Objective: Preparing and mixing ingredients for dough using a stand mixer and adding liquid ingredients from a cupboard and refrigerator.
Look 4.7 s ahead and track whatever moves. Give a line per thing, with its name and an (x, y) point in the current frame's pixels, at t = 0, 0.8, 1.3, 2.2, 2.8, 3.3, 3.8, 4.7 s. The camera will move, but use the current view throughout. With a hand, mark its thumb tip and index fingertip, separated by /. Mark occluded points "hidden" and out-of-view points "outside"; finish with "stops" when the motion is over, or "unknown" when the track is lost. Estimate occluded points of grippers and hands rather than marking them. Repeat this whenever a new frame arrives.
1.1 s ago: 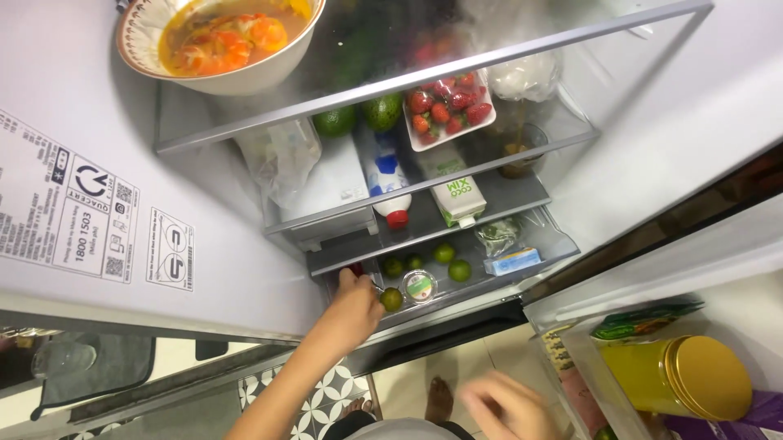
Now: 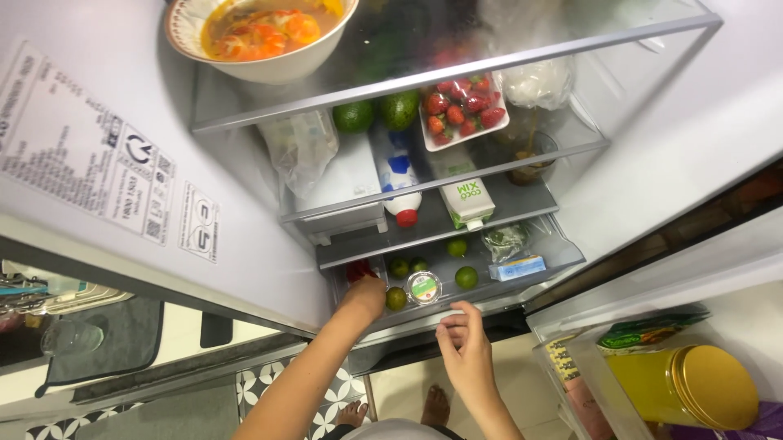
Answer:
blue and white butter pack: (517, 268) (517, 268) hidden hidden hidden hidden hidden (541, 263)
clear plastic fridge drawer: (455, 284) (428, 270) (425, 255) (425, 255) (425, 255) (425, 255) (425, 255) (447, 295)
refrigerator door with shelves: (691, 342) (691, 342) (691, 342) outside outside (752, 359) stops
left hand: (372, 302)/(378, 296) (373, 293)/(382, 276) (383, 262)/(380, 256) (405, 332)/(404, 325) (452, 398)/(453, 393) (417, 320)/(407, 335) (409, 319)/(398, 326) (497, 288)/(544, 278)
right hand: (438, 329)/(449, 307) (424, 272)/(460, 253) (553, 439)/(573, 438) outside outside (505, 404)/(504, 398) (474, 248)/(459, 252) (490, 307)/(475, 304)

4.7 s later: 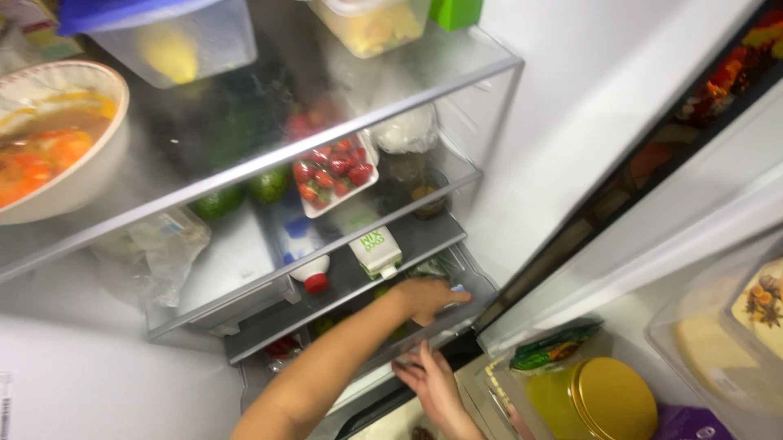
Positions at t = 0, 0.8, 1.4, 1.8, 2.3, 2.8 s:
blue and white butter pack: (456, 295) (329, 397) outside outside outside outside
clear plastic fridge drawer: (382, 345) (367, 317) (347, 314) (347, 314) (347, 314) hidden
refrigerator door with shelves: (661, 342) (661, 342) (661, 342) outside outside (474, 362)
left hand: (430, 324)/(471, 302) (333, 413)/(327, 367) outside outside outside outside
right hand: (428, 345)/(415, 344) (388, 306)/(378, 313) (414, 392)/(440, 373) outside outside outside

